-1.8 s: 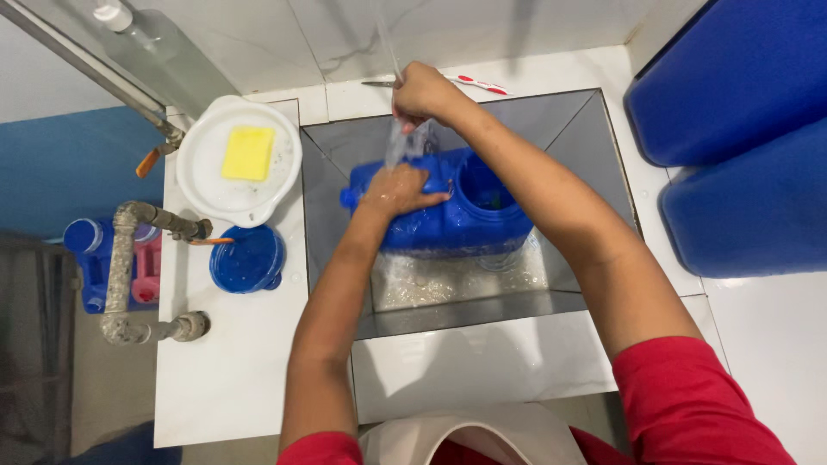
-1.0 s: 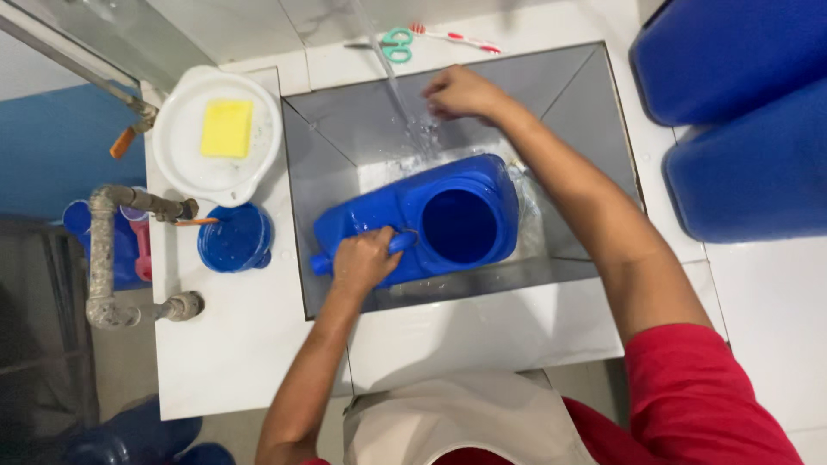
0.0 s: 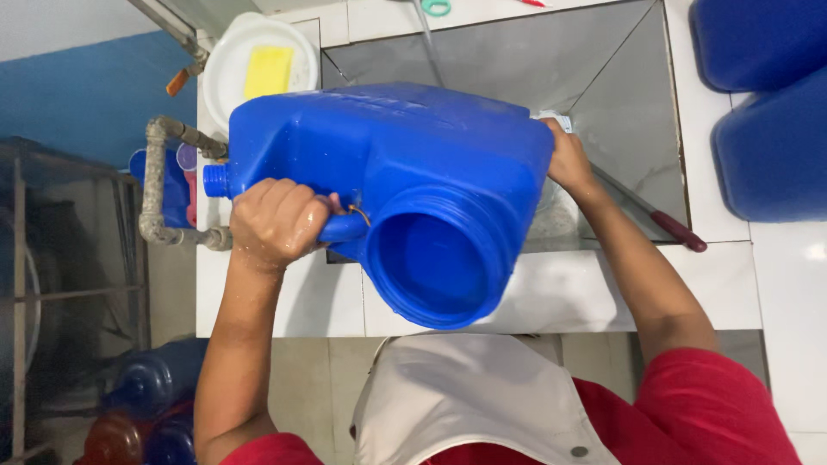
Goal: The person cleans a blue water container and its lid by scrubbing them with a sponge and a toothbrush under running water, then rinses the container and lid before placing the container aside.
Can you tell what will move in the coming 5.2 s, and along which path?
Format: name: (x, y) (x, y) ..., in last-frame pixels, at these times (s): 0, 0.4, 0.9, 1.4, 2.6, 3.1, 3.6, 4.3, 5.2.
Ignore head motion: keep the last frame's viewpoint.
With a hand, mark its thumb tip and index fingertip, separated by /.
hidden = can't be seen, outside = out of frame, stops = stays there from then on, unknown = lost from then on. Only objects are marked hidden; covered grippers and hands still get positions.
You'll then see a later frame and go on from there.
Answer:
blue water container with red spigot: (388, 187) (315, 207) (290, 207) (445, 177) (367, 91) (496, 169) (561, 103) (510, 119) (496, 128)
orange valve lever: (228, 182) (228, 182) (228, 182) (228, 182) (228, 182) (241, 173) (252, 165) (219, 162) (215, 174)
left hand: (327, 196)/(301, 220) (212, 228)/(206, 235) (203, 260)/(198, 255) (402, 173)/(398, 178) (311, 235)/(342, 219) (238, 153)/(254, 144) (221, 157)/(229, 158) (199, 158)/(207, 161) (211, 164)/(212, 160)
right hand: (528, 139)/(536, 123) (554, 147)/(521, 117) (480, 37)/(468, 39) (397, 32)/(397, 42) unknown

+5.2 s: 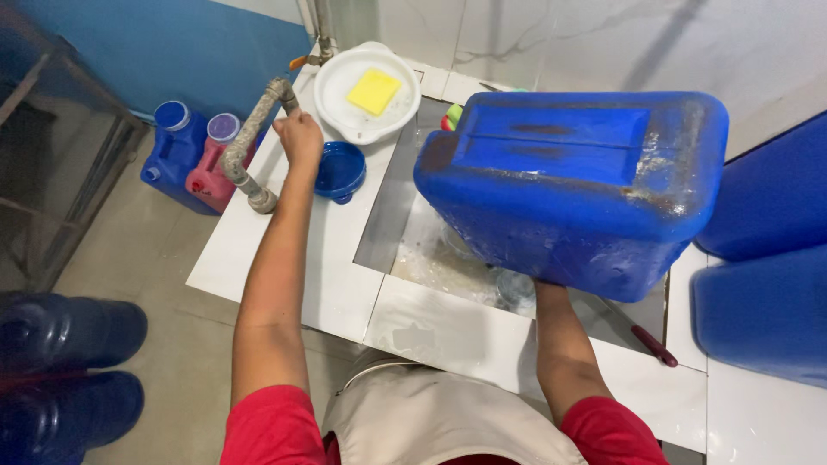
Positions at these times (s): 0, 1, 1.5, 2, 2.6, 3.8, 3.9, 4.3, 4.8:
blue water container with red spigot: (569, 187) (591, 160) (534, 216) (565, 253) (584, 245) (584, 245) (584, 245) (584, 245) (609, 257)
small blue screw cap: (342, 199) (342, 199) hidden hidden (502, 135) (524, 134) (524, 140) (508, 226) hidden
orange valve lever: (297, 121) (320, 134) stops
left hand: (304, 111)/(304, 108) (443, 177)/(442, 157) (357, 194)/(362, 180) (352, 189)/(367, 173) (492, 140)/(499, 129) (518, 112)/(527, 117) (514, 134)/(519, 137) (505, 246)/(506, 227) (533, 238)/(498, 252)
right hand: (540, 206)/(544, 198) (563, 211)/(572, 203) (652, 222)/(676, 216) (591, 260)/(614, 246) (526, 108)/(524, 110) (528, 97)/(528, 106) (527, 107)/(523, 113) (550, 205)/(547, 195) (562, 223)/(559, 217)

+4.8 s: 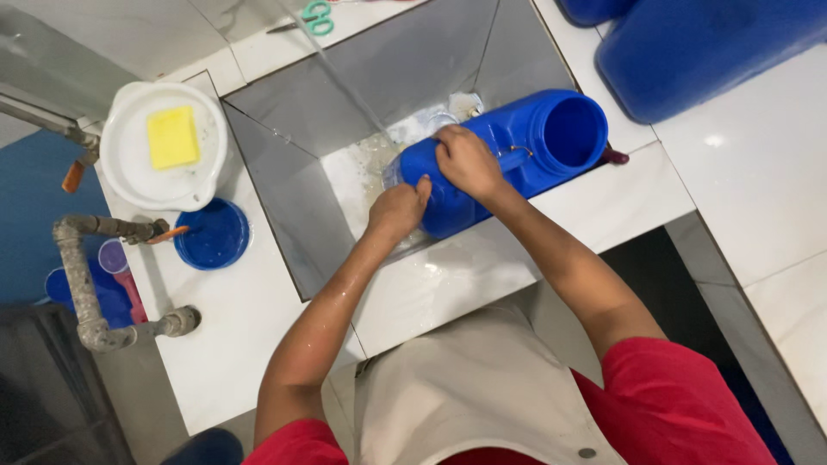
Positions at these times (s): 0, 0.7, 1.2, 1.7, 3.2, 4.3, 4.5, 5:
blue water container with red spigot: (498, 161) (499, 165) (486, 188) (486, 188) (483, 169) (491, 159) (491, 164) (490, 154)
small blue screw cap: hidden hidden (340, 102) (335, 87) (402, 195) hidden hidden hidden
left hand: (430, 180)/(416, 213) (447, 214)/(427, 200) (330, 88)/(341, 87) (328, 73)/(320, 60) (414, 200)/(399, 172) (407, 187)/(396, 196) (414, 193)/(401, 192) (424, 198)/(400, 197)
right hand: (442, 145)/(436, 139) (445, 153)/(438, 147) (315, 59)/(326, 68) (301, 56)/(299, 63) (442, 139)/(436, 125) (437, 155)/(445, 157) stops

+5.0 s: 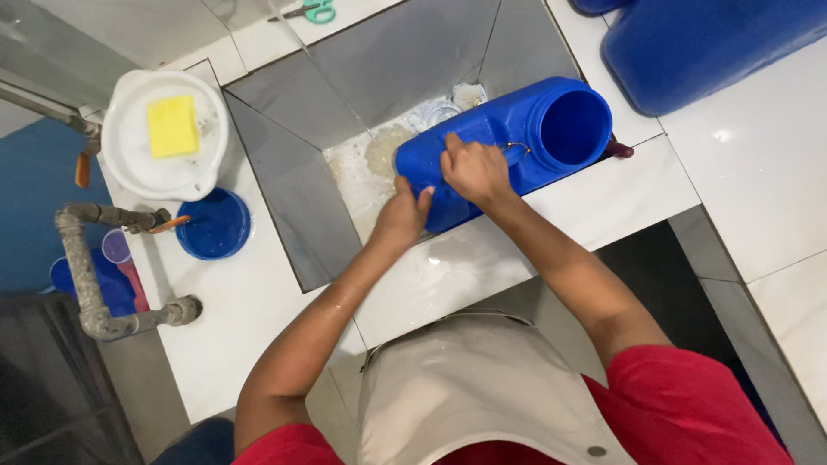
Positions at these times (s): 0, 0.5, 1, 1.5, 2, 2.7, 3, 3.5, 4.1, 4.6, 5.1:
blue water container with red spigot: (500, 152) (499, 155) (505, 157) (504, 178) stops
large round blue lid: (212, 223) (212, 223) (212, 223) (217, 234) (341, 120) (339, 92) (334, 88) (358, 70) (342, 123) (297, 129) (204, 110)
small blue screw cap: hidden (432, 194) (435, 205) (438, 217) stops
red and white toothbrush: outside outside outside outside outside outside outside outside (355, 59) (314, 64) (281, 118)
left hand: (434, 196)/(410, 195) (431, 204)/(424, 194) (431, 214)/(424, 184) (280, 236)/(254, 223) (319, 115)/(327, 121) (319, 66)/(323, 57) (348, 77)/(337, 69) (357, 87)/(356, 74) (347, 143)/(352, 120) (274, 153)/(267, 121) (197, 137)/(197, 110)
right hand: (448, 155)/(454, 155) (451, 153)/(458, 152) (450, 150)/(457, 153) (434, 120)/(426, 112) (298, 49)/(301, 67) (294, 33)/(291, 47) (346, 8)/(340, 4) (419, 8)/(414, 0) (414, 79)/(375, 69) (375, 99)/(341, 76) (342, 132)/(299, 112)

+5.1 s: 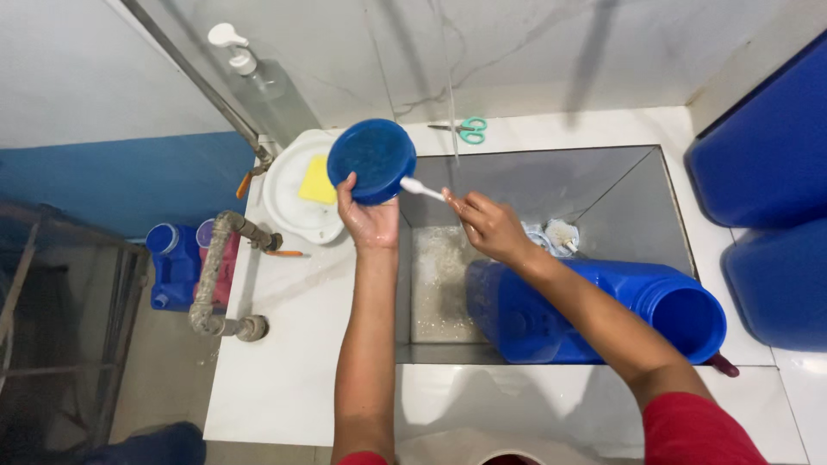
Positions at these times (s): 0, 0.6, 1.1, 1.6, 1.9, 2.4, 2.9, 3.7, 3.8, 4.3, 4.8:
large round blue lid: (371, 161) (383, 172) (431, 188) (486, 175) (495, 165) (460, 186) (466, 167) (457, 182) (458, 187) (485, 170) (693, 307)
red and white toothbrush: (437, 195) (443, 201) (445, 184) (528, 163) (487, 175) (492, 154) (479, 200) (545, 127) stops
left hand: (349, 176)/(355, 154) (353, 188)/(380, 162) (392, 183)/(420, 173) (467, 131)/(468, 149) (482, 138)/(488, 148) (454, 142)/(455, 146) (453, 127)/(450, 135) (437, 163)/(431, 152) (435, 169)/(430, 161) (458, 162)/(467, 169) (593, 317)/(592, 301)
right hand: (461, 214)/(438, 188) (466, 224)/(440, 193) (475, 211)/(453, 182) (511, 164)/(512, 169) (480, 194)/(492, 184) (518, 177)/(499, 159) (495, 209)/(493, 205) (483, 142)/(479, 137) (451, 154)/(447, 158) (507, 179)/(499, 150) (730, 280)/(721, 263)

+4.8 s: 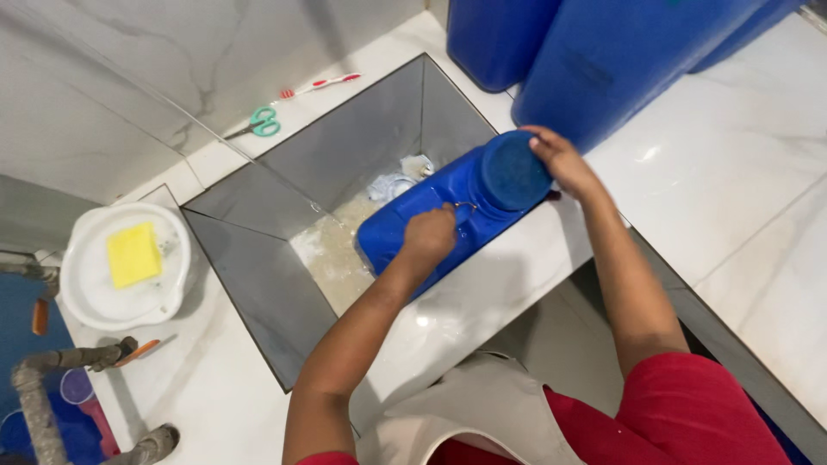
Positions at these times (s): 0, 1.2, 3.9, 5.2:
blue water container with red spigot: (450, 217) (400, 241) hidden hidden
large round blue lid: (517, 171) (465, 199) hidden hidden
left hand: (455, 227)/(448, 214) (423, 248)/(415, 239) (575, 179)/(588, 154) (245, 399)/(237, 379)
right hand: (525, 134)/(514, 124) (456, 232)/(445, 168) outside (333, 203)/(326, 202)

